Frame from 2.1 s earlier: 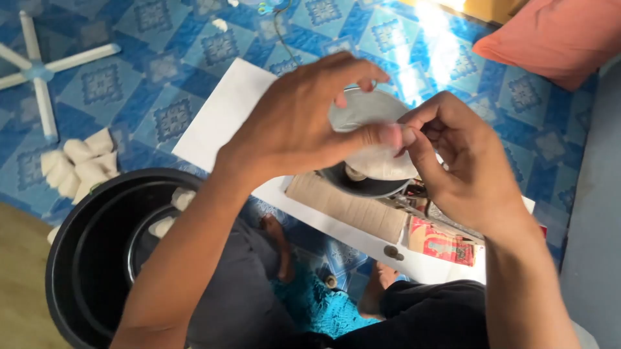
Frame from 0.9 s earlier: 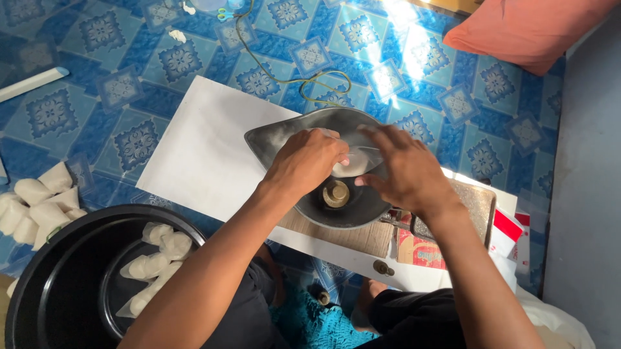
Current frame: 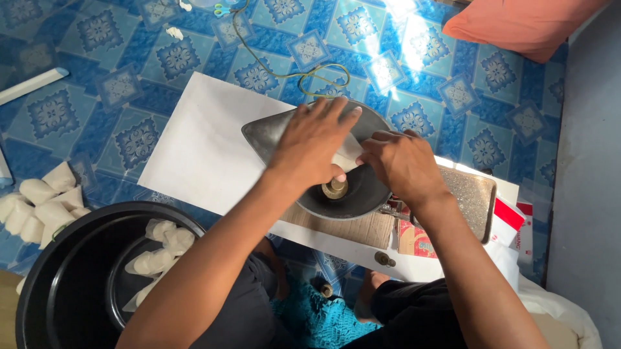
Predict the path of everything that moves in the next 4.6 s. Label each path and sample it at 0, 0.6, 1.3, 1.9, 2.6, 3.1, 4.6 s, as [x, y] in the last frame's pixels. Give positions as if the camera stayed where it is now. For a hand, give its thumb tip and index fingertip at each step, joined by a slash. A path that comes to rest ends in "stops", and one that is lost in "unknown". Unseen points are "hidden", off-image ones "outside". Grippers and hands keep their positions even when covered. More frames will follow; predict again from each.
left hand: [338, 180]/[356, 117] [338, 134]/[332, 134] [340, 176]/[335, 137] [340, 161]/[320, 146] [336, 161]/[317, 166] [338, 161]/[315, 170] [320, 169]/[307, 172]
right hand: [364, 157]/[366, 161] [370, 161]/[368, 151] [349, 175]/[369, 161] [365, 154]/[375, 168] [358, 166]/[356, 167] [365, 165]/[359, 162] [362, 179]/[374, 190]

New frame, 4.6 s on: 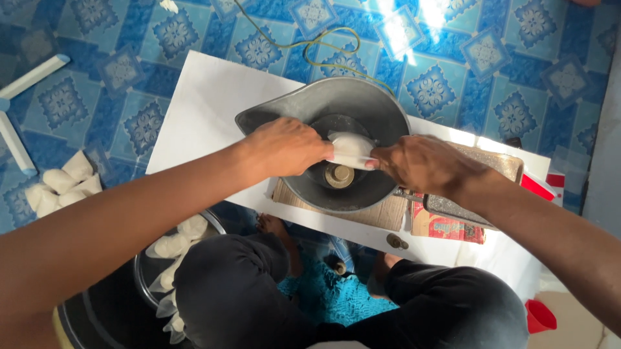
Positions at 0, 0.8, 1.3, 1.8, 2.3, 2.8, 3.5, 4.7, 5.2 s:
small clear plastic bag of white granules: [351, 149] [361, 153] [355, 121] [425, 128] [357, 233] [349, 141] [341, 137] [367, 243] [343, 144]
left hand: [324, 155]/[310, 158] [354, 144]/[325, 146] [349, 103]/[345, 117] [372, 96]/[366, 105] [275, 196]/[280, 220] [332, 125]/[303, 142] [327, 129]/[314, 152] [310, 170]/[320, 194] [328, 127]/[299, 141]
right hand: [369, 165]/[384, 174] [383, 156]/[389, 177] [353, 140]/[361, 151] [362, 130]/[346, 159] [390, 181]/[380, 149] [380, 123]/[378, 128] [364, 126]/[369, 141] [384, 170]/[366, 160] [373, 129]/[360, 133]

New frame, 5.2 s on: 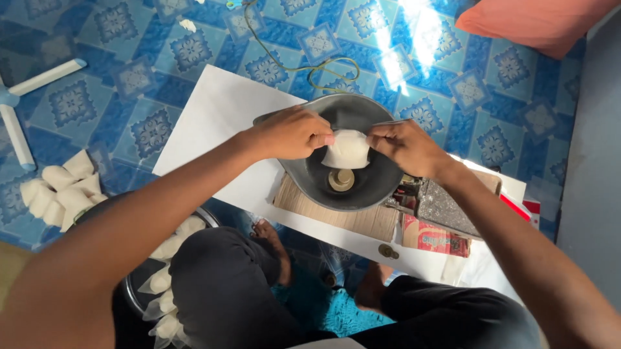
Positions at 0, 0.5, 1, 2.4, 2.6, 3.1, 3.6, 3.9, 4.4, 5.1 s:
small clear plastic bag of white granules: [346, 149] [354, 135] [350, 153] [346, 150] stops
left hand: [334, 133]/[308, 144] [337, 133]/[327, 142] [346, 143]/[340, 155] [347, 143]/[345, 109] [345, 138]/[352, 140] [330, 135]/[340, 134] [327, 128]/[334, 130] [329, 129]/[335, 132] [335, 128]/[332, 131] [342, 133]/[341, 133]
right hand: [373, 137]/[362, 141] [365, 135]/[370, 147] [356, 139]/[351, 141] [356, 141]/[352, 137] [358, 135]/[372, 125] [354, 134]/[356, 133] [366, 132]/[368, 132] [365, 133]/[366, 134] [361, 133]/[365, 131] [355, 131]/[357, 132]

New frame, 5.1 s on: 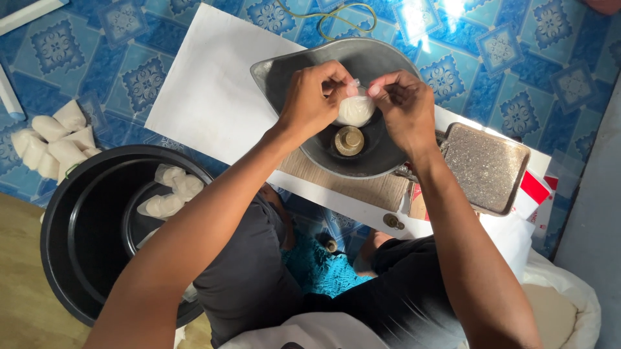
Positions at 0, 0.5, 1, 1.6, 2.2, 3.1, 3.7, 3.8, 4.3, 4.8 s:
left hand: [353, 88]/[352, 88] [364, 94]/[374, 82] [367, 92]/[362, 87] [359, 88]/[356, 93] [352, 86]/[360, 95] [346, 89]/[354, 92] [347, 87]/[352, 94] [343, 88]/[351, 95] [348, 87]/[354, 91] [343, 84]/[345, 84]
right hand: [369, 87]/[371, 88] [365, 91]/[365, 88] [363, 94]/[362, 88] [366, 89]/[365, 88] [369, 92]/[373, 86] [362, 99]/[363, 98] [359, 102]/[362, 101] [364, 100]/[364, 101] [360, 99]/[364, 101] [371, 96]/[376, 97]

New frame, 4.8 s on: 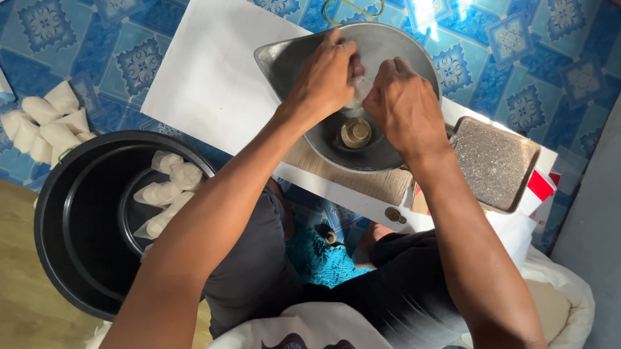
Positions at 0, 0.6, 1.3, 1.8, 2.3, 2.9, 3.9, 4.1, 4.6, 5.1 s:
small clear plastic bag of white granules: [358, 94] [368, 95] [354, 100] [343, 111] [351, 103] [372, 96] [370, 93] [373, 97] [372, 95] [366, 95]
left hand: [351, 72]/[353, 72] [370, 73]/[367, 73] [365, 80]/[378, 81] [363, 76]/[363, 73] [355, 70]/[355, 73] [385, 74]/[374, 69] [354, 70]/[365, 59] [370, 70]/[368, 60] [364, 76]/[370, 74] [352, 69]/[366, 75]
right hand: [381, 86]/[386, 87] [384, 84]/[374, 74] [374, 94]/[379, 90] [366, 97]/[375, 103] [378, 98]/[378, 104] [382, 69]/[381, 80] [379, 75]/[374, 71] [374, 77]/[380, 69] [382, 81]/[388, 80] [383, 89]/[382, 83]

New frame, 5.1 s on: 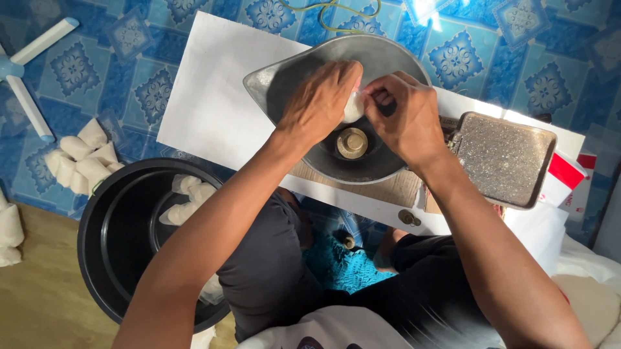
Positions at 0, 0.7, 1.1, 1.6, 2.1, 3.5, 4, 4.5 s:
small clear plastic bag of white granules: [353, 108] [347, 110] [338, 106] [336, 108] [340, 105] [348, 103] stops
left hand: [336, 83]/[350, 88] [328, 84]/[345, 77] [340, 85]/[340, 72] [326, 85]/[332, 87] [332, 78]/[331, 81] [349, 90]/[348, 81] [357, 91]/[334, 64] [346, 86]/[336, 59]
right hand: [368, 99]/[366, 94] [365, 99]/[364, 93] [355, 101]/[356, 96] [353, 103]/[359, 102] [354, 111]/[362, 110] [358, 87]/[351, 81] [348, 91]/[348, 79] [358, 85]/[354, 85]

